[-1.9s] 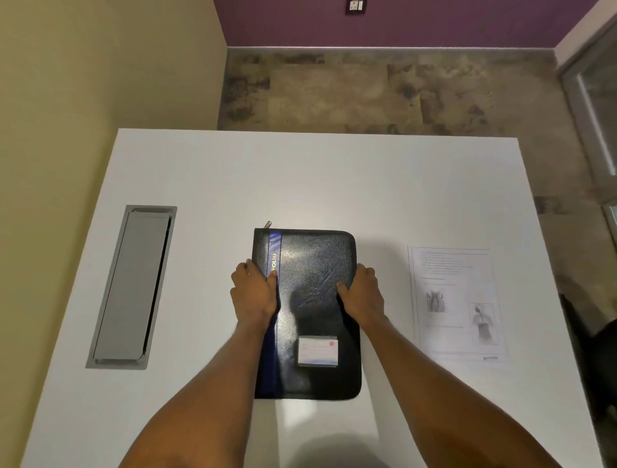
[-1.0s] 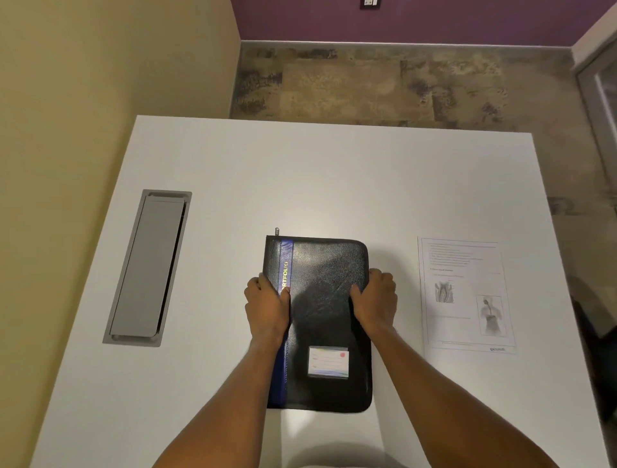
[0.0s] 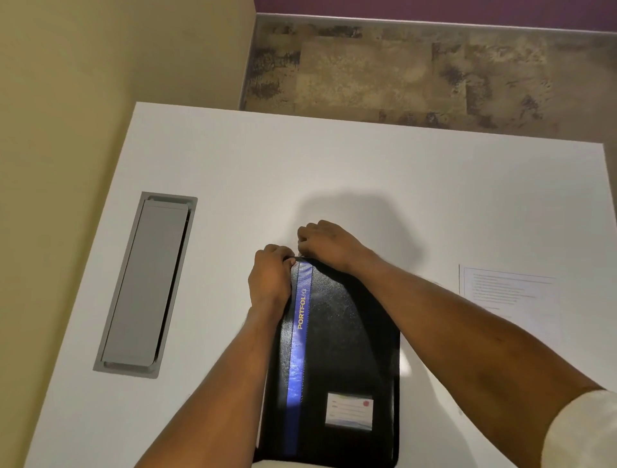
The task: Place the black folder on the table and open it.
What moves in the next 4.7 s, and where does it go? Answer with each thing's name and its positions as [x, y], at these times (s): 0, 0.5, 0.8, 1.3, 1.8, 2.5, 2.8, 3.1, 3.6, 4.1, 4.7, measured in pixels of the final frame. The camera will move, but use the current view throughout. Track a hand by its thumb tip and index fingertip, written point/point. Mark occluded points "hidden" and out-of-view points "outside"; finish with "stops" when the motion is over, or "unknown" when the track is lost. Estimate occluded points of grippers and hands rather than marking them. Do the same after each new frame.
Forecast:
left hand: [288, 257]/[296, 258] [292, 256]/[299, 257] [293, 257]/[300, 258] [295, 257]/[299, 258] [294, 260]/[300, 261] [283, 263]/[295, 260] [278, 263]/[292, 261] [281, 263]/[294, 260] [274, 264]/[289, 259] [275, 258]/[282, 258] [273, 266]/[279, 263]
right hand: [308, 251]/[311, 256] [317, 253]/[321, 259] [313, 253]/[317, 256] [321, 250]/[321, 256] [318, 254]/[323, 260] [397, 266]/[393, 270] [407, 279]/[406, 282] [414, 312]/[412, 314] [412, 376]/[409, 374] [412, 451]/[407, 452] outside

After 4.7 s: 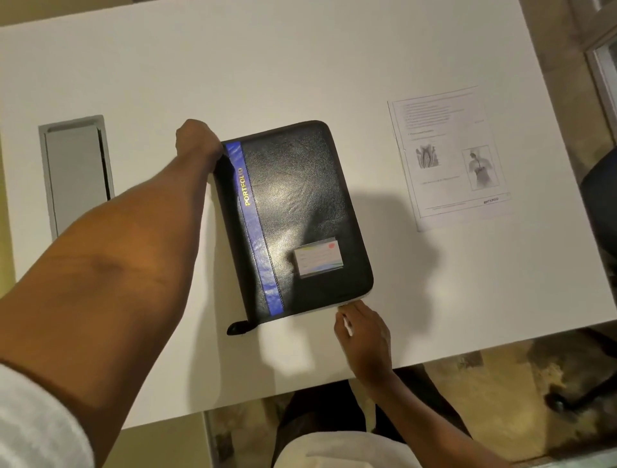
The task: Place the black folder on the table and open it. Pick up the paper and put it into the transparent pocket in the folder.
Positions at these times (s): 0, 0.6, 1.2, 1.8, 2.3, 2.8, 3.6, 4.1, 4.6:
black zippered portfolio folder: [291, 219] [293, 219] [288, 224] [301, 218] [267, 226] [233, 245] [242, 234] [241, 219] [244, 215]
left hand: [206, 156]/[211, 150] [203, 134]/[207, 136] [226, 213]/[225, 217] [250, 234]/[251, 226] [201, 200]/[223, 204] [133, 241]/[131, 220] [127, 274]/[107, 266] [142, 263]/[131, 256] [251, 216]/[213, 195]
right hand: [337, 316]/[339, 309] [264, 344]/[271, 334] [337, 247]/[350, 233] [356, 230]/[365, 227] [280, 253]/[277, 229] [264, 274]/[259, 238] [348, 290]/[366, 244] [345, 273]/[363, 228] [406, 223]/[426, 194]

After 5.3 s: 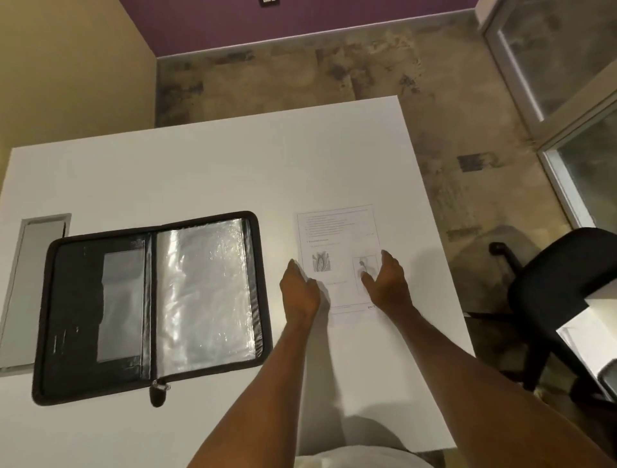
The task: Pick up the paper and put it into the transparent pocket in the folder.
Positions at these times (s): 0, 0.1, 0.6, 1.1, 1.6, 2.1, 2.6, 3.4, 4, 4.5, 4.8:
printed white paper sheets: [340, 262] [340, 262] [340, 260] [342, 267] [349, 253] [342, 239] [344, 248] [306, 252] [218, 237] [226, 214] [221, 207]
left hand: [304, 287]/[303, 281] [312, 286]/[301, 276] [316, 263]/[311, 270] [308, 273]/[309, 265] [301, 258]/[303, 248] [317, 250]/[318, 241] [324, 263]/[316, 249] [286, 268]/[281, 251] [182, 248]/[182, 244] [162, 233]/[165, 229] [162, 232]/[168, 232]
right hand: [366, 280]/[385, 268] [365, 279]/[380, 266] [369, 271]/[388, 256] [370, 273]/[387, 259] [372, 246]/[370, 237] [369, 244]/[372, 243] [362, 261]/[372, 256] [327, 260]/[328, 251] [234, 232]/[234, 225] [237, 211]/[241, 211] [233, 206]/[234, 205]

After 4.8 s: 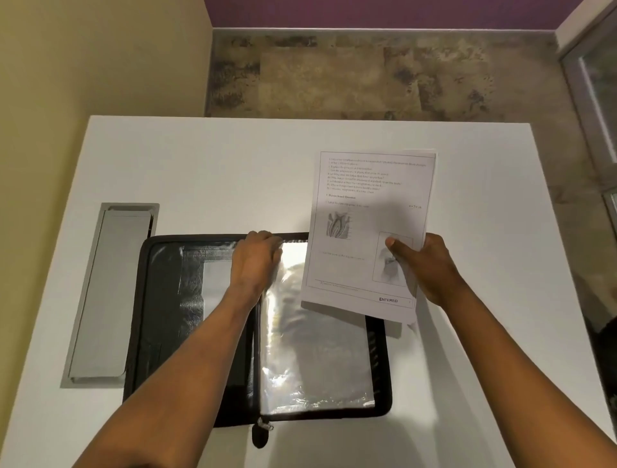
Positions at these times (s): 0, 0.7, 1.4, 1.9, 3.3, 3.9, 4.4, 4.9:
printed white paper sheets: [367, 234] [371, 221] [366, 183] [312, 156] [296, 185] [304, 197] [301, 197] [305, 205]
left hand: [275, 247]/[278, 246] [275, 243]/[277, 249] [278, 251]/[282, 254] [288, 251]/[290, 249] [344, 250]/[343, 251] [353, 245]/[350, 257] [355, 244]/[355, 246] [352, 247]/[354, 251]
right hand: [390, 239]/[387, 236] [393, 226]/[392, 225] [387, 195]/[390, 191] [338, 159]/[342, 153] [315, 185]/[318, 186] [319, 190]/[324, 195] [314, 192]/[321, 196] [318, 200]/[326, 201]

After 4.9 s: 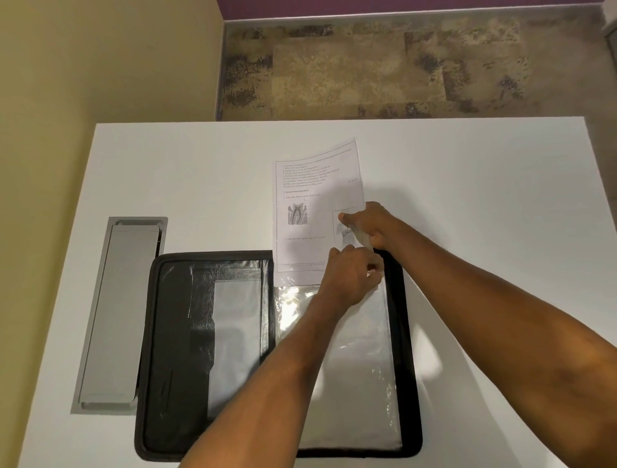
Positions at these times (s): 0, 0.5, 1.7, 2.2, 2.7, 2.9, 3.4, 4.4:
printed white paper sheets: [322, 217] [326, 234] [332, 287] [337, 318] [333, 323] [335, 340] [336, 353] [339, 360]
left hand: [376, 267]/[377, 271] [376, 267]/[378, 263] [377, 260]/[382, 254] [376, 256]/[380, 253] [334, 263]/[338, 262] [335, 263]/[341, 263] [332, 264]/[339, 272] [339, 263]/[339, 252]
right hand: [337, 213]/[345, 212] [345, 229]/[348, 225] [370, 247]/[364, 239] [373, 250]/[364, 248] [324, 233]/[339, 247] [314, 229]/[345, 260] [319, 226]/[326, 271] [372, 275]/[370, 265]

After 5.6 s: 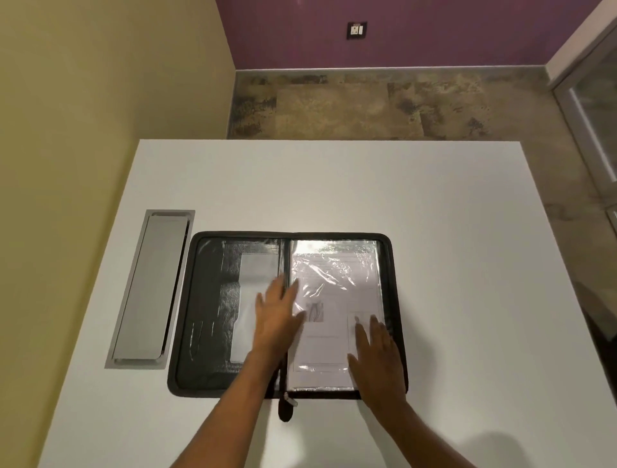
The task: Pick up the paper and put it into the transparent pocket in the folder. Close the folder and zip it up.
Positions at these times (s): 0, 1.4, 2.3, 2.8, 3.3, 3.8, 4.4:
black zippered portfolio folder: [286, 314] [340, 335] [409, 333] [400, 330] [399, 327] [398, 327] [400, 334]
left hand: [304, 312]/[294, 277] [250, 296]/[250, 308] [387, 364]/[385, 357] [360, 428]/[349, 419] [345, 430]/[345, 433] [344, 431]/[348, 436] [346, 433]/[344, 441]
right hand: [350, 365]/[360, 328] [387, 367]/[399, 339] [470, 353]/[465, 338] [452, 358]/[454, 356] [377, 433]/[380, 436] [354, 436]/[359, 443] [374, 437]/[376, 439]

